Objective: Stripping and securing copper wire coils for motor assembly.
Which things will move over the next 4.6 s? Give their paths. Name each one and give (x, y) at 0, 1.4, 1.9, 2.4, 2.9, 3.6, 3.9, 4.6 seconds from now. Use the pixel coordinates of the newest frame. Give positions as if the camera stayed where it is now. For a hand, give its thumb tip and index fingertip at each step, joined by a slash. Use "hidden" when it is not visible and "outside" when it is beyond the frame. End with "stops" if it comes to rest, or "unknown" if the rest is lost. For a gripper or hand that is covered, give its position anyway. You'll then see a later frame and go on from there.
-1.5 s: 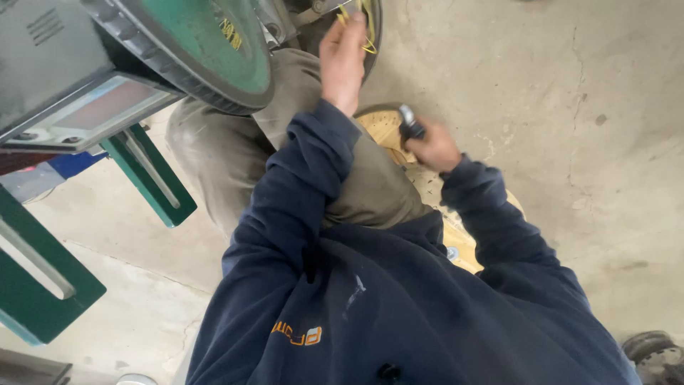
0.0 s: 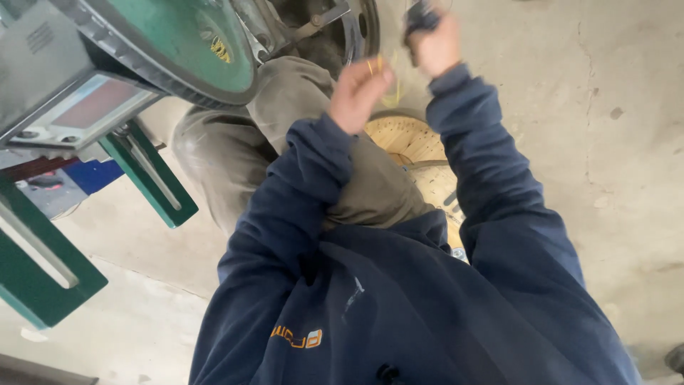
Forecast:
short yellow tie wire: (375, 66) (275, 180) hidden hidden hidden (216, 146) (234, 150) (232, 151)
bent yellow wire strands: (397, 80) (176, 133) stops
left hand: (385, 72)/(380, 89) (275, 186)/(280, 176) (292, 150)/(301, 133) (217, 193)/(230, 175) (259, 191)/(291, 178) (213, 156)/(219, 147) (231, 157)/(230, 152) (225, 156)/(234, 161)
right hand: (416, 38)/(412, 24) outside (272, 46)/(263, 29) unknown

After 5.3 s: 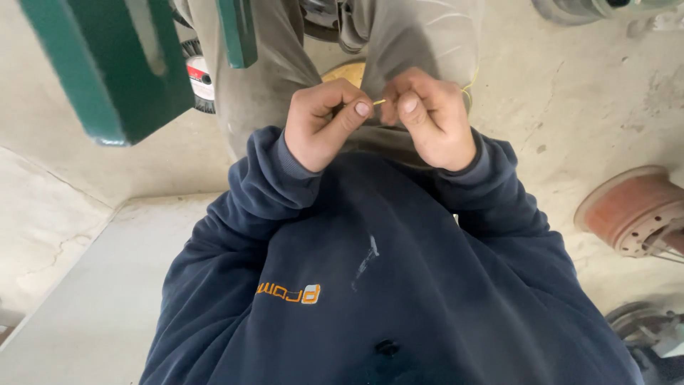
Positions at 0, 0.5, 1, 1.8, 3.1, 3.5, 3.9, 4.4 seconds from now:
short yellow tie wire: (379, 103) (373, 98) (371, 101) (366, 103) (371, 102) (368, 97) (367, 101) (391, 112)
left hand: (365, 104)/(366, 112) (362, 103)/(367, 115) (365, 109)/(364, 107) (353, 104)/(354, 88) (357, 106)/(355, 98) (363, 114)/(358, 95) (356, 107)/(355, 99) (362, 161)/(373, 158)
right hand: (401, 96)/(396, 103) (395, 97)/(391, 85) (379, 102)/(382, 103) (375, 100)/(380, 101) (383, 97)/(384, 97) (381, 95)/(380, 92) (379, 95)/(381, 93) (406, 76)/(400, 78)

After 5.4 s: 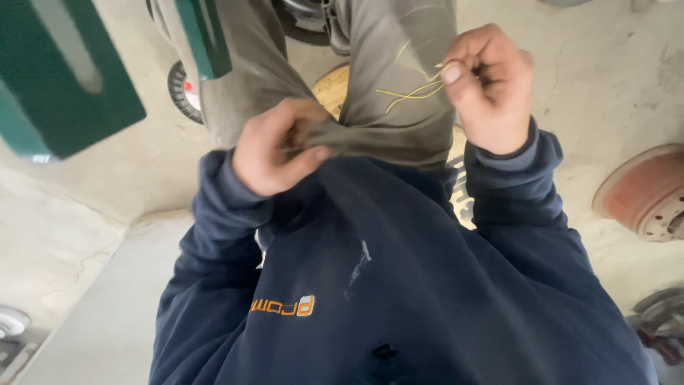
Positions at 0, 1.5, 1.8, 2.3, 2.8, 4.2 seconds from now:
short yellow tie wire: (436, 73) (339, 112) (343, 108) (336, 102) (356, 102) (315, 120)
left hand: (323, 151)/(319, 113) (282, 82)/(327, 101) (251, 84)/(305, 101) (283, 103)/(328, 111) (308, 75)/(313, 69) (298, 123)/(298, 113)
right hand: (452, 65)/(455, 71) (331, 125)/(335, 99) (370, 105)/(379, 103) (336, 126)/(330, 88) (382, 119)/(389, 110) (311, 152)/(283, 104)

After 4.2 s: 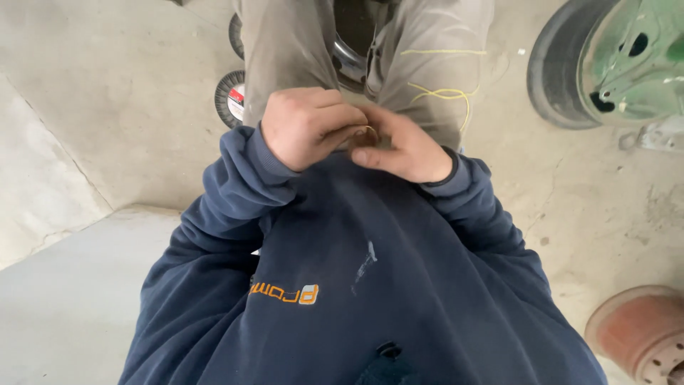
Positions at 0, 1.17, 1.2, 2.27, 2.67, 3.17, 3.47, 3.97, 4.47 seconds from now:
short yellow tie wire: (369, 130) hidden hidden outside outside outside outside outside outside
left hand: (355, 129)/(360, 120) (281, 48)/(282, 39) (270, 42)/(272, 34) outside outside outside outside outside outside
right hand: (357, 157)/(342, 112) outside outside outside outside outside outside outside outside

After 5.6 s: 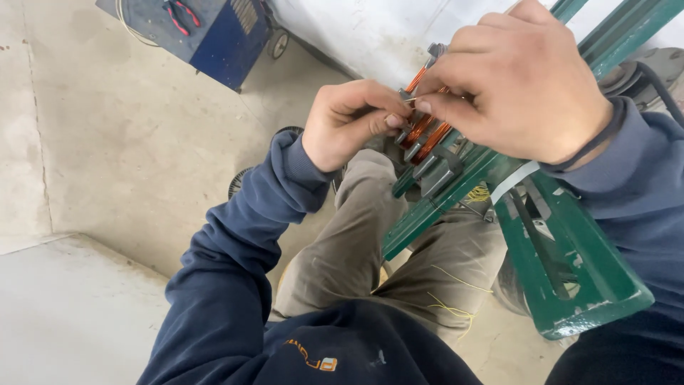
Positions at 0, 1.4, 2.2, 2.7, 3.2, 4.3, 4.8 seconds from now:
short yellow tie wire: (413, 99) (420, 100) (425, 104) (425, 104) (415, 95) (428, 100) hidden
green winding arm with copper coils: (476, 166) (476, 166) (476, 166) (476, 166) (476, 166) (476, 166) (495, 168)
left hand: (395, 119)/(401, 113) (387, 70)/(385, 70) (415, 115)/(417, 98) (405, 111)/(405, 101) (404, 103)/(400, 93) (401, 120)/(408, 117) (402, 144)/(412, 115)
right hand: (429, 102)/(427, 89) (452, 143)/(469, 133) (428, 118)/(443, 104) (437, 111)/(433, 89) (426, 110)/(444, 100) (437, 79)/(458, 80) unknown

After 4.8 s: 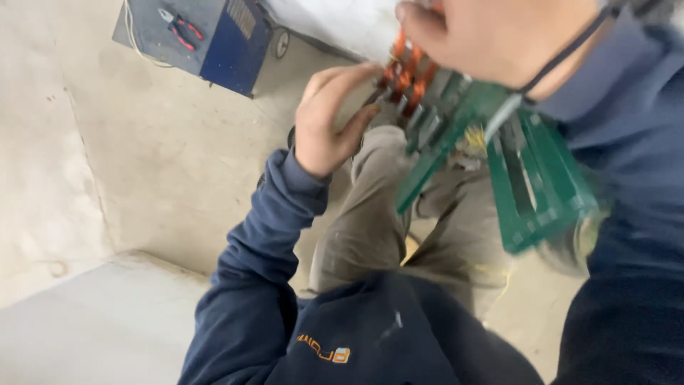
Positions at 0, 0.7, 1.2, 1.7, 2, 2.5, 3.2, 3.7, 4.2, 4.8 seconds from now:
short yellow tie wire: (480, 244) (480, 244) (481, 221) (429, 225) (402, 166) (334, 16) hidden hidden hidden hidden
green winding arm with copper coils: (470, 112) (341, 158) (341, 158) (341, 158) (462, 31) (455, 31) (446, 37) (450, 36) (441, 37) (406, 78)
left hand: (372, 109)/(370, 75) (382, 175)/(391, 167) (404, 227)/(414, 216) (420, 226)/(420, 214) (364, 173)/(364, 167) (358, 5)/(351, 1) (353, 39)/(357, 45) (358, 31)/(356, 55) (354, 48)/(366, 51) outside

